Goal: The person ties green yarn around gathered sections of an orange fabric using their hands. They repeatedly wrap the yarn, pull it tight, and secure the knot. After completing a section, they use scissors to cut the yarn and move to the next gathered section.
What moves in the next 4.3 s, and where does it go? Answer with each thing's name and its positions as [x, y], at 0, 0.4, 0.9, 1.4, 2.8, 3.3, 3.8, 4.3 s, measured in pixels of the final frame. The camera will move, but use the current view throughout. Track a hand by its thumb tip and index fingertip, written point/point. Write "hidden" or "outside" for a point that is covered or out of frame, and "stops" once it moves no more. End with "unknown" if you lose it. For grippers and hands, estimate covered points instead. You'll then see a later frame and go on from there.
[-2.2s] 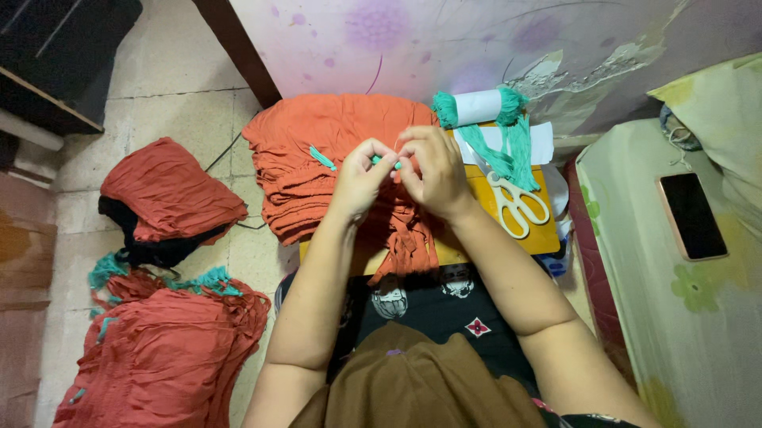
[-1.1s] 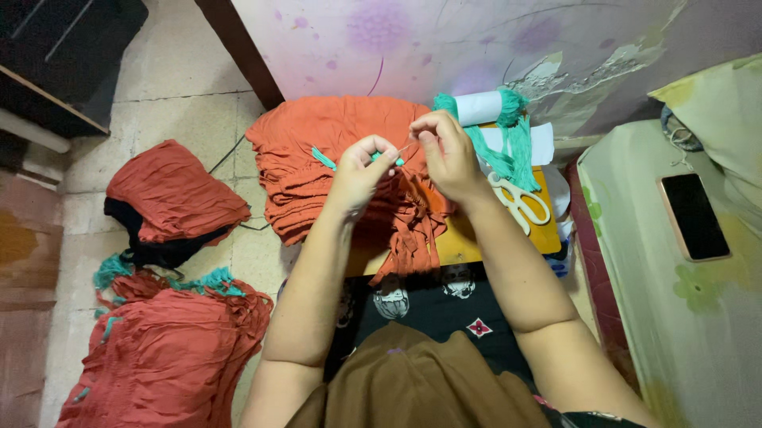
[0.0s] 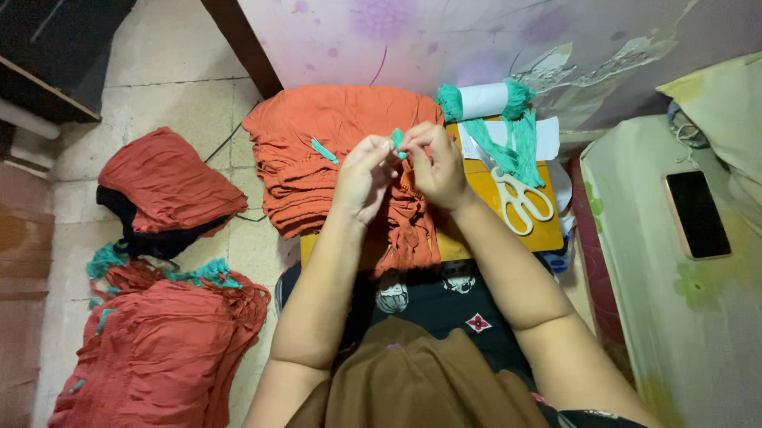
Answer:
left hand: [389, 145]/[389, 148] [400, 148]/[400, 144] [394, 142]/[395, 142] [392, 144]/[394, 145] [396, 163]/[379, 141] stops
right hand: [409, 140]/[411, 149] [402, 130]/[406, 134] [397, 143]/[402, 143] [400, 139]/[399, 140] [395, 151]/[399, 151] [406, 152]/[399, 136] [407, 157]/[402, 145] [409, 154]/[403, 142]

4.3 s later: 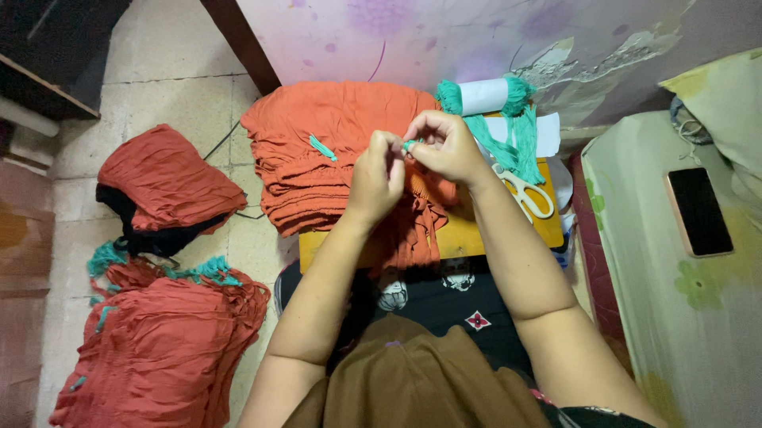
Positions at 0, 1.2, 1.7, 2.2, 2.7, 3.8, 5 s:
small green yarn tassel: [411, 145] [398, 132] [401, 108] [397, 117] [398, 121] [401, 144] hidden
small green yarn tassel: [323, 147] [384, 92] [426, 108] [424, 111] [407, 120] [402, 145] hidden
orange fabric piece with straps: [410, 182] [392, 178] [405, 171] [395, 171] [399, 180] stops
left hand: [398, 155]/[397, 150] [382, 138]/[385, 140] [399, 125]/[397, 119] [390, 120]/[398, 133] [399, 135]/[405, 149] [403, 144]/[419, 164] [410, 151]/[418, 164]
right hand: [409, 150]/[404, 138] [381, 111]/[385, 97] [403, 128]/[405, 110] [404, 121]/[401, 108] [423, 97]/[426, 94] [405, 126]/[383, 98] [402, 135]/[387, 125]

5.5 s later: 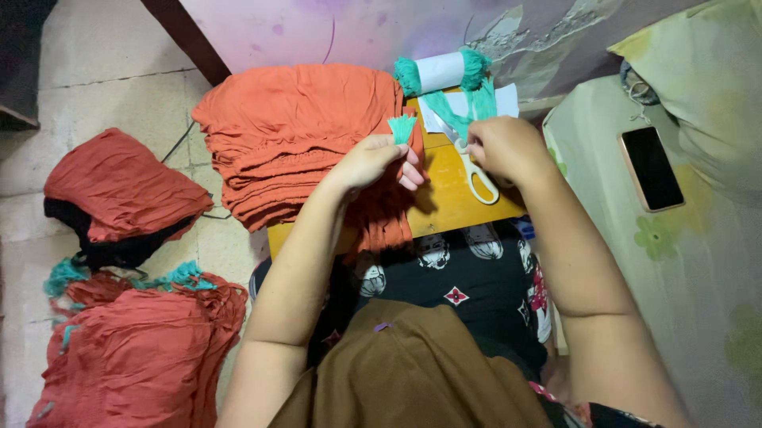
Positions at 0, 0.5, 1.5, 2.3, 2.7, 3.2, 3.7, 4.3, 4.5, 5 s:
white-handled scissors: [469, 165] [456, 168] [446, 173] [441, 160] [448, 162] [458, 163] [456, 166] [456, 163] [458, 167] [453, 163]
small green yarn tassel: [400, 130] [380, 127] [392, 125] [398, 119] [408, 119] [420, 124] [420, 124] [413, 124] [409, 122] [403, 113]
small green yarn tassel: [406, 128] [385, 126] [396, 124] [401, 120] [411, 120] [421, 124] [421, 124] [414, 125] [410, 122] [404, 114]
orange fabric piece with straps: [388, 182] [378, 179] [384, 170] [386, 170] [390, 170] [396, 171] [396, 172] [394, 171] [393, 172] [392, 166]
left hand: [407, 149]/[417, 161] [388, 147]/[400, 155] [395, 140]/[397, 153] [406, 126]/[394, 149] [413, 125]/[405, 147] [427, 132]/[430, 147] [423, 133]/[427, 145] [417, 134]/[418, 148] [417, 130]/[415, 144] [410, 119]/[416, 133]
right hand: [471, 148]/[473, 143] [465, 198]/[468, 168] [460, 206]/[440, 169] [444, 183]/[433, 150] [449, 186]/[441, 155] [460, 187]/[452, 158] [458, 192]/[454, 170] [459, 183]/[451, 168] [467, 186]/[453, 176] [452, 186]/[450, 168]

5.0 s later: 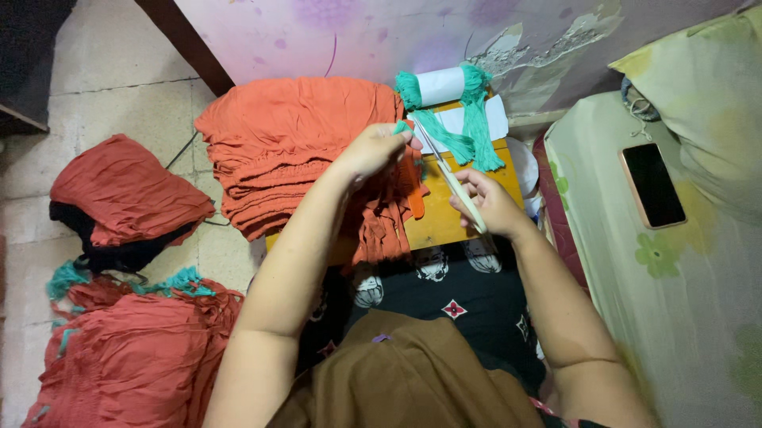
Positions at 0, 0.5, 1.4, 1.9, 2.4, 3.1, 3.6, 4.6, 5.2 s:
white-handled scissors: [450, 177] [428, 170] [407, 205] stops
small green yarn tassel: [401, 127] [331, 116] [315, 112] [278, 140] stops
small green yarn tassel: [402, 127] [332, 116] [317, 113] [279, 143] stops
orange fabric piece with straps: [391, 178] [361, 158] [361, 101] [339, 141] [348, 146] [364, 136] [366, 147] [376, 179] [376, 179]
loose bundle of green yarn strands: [448, 137] [448, 137] [448, 137] [448, 137] [448, 137] [448, 137] [448, 137] [391, 131] [357, 133]
left hand: [409, 133]/[415, 146] [339, 117]/[350, 118] [319, 103]/[334, 95] [340, 147]/[344, 129] [358, 160]/[350, 144] [337, 171]/[333, 170] [350, 170]/[345, 177] [387, 141]/[401, 141] [361, 138]/[371, 130]
right hand: [449, 199]/[448, 181] [437, 196]/[448, 172] [382, 60]/[380, 69] [360, 181]/[370, 164] [361, 124]/[358, 135] [403, 85]/[400, 95] [393, 141]/[387, 148] [395, 129]/[389, 140] [366, 134]/[369, 129]

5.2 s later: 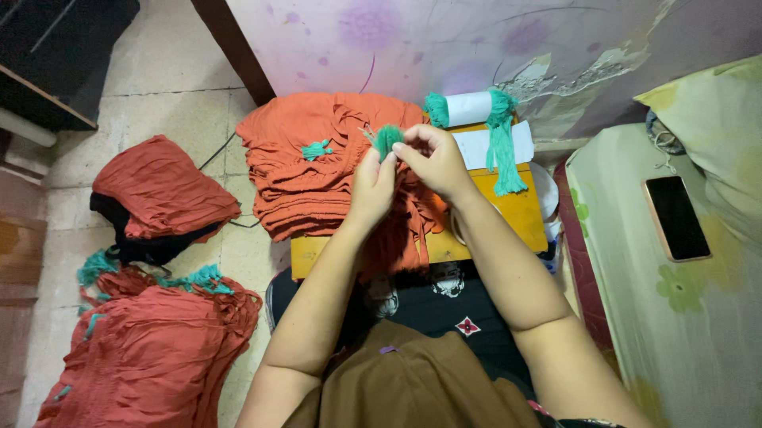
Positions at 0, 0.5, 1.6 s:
orange fabric piece with straps: [401, 190] [399, 197] [395, 224]
loose bundle of green yarn strands: [388, 145] [384, 154] [381, 164]
left hand: [390, 151]/[399, 144] [390, 159]/[392, 155] [380, 170]/[387, 166]
right hand: [395, 147]/[398, 143] [391, 156]/[393, 156] [390, 169]/[397, 169]

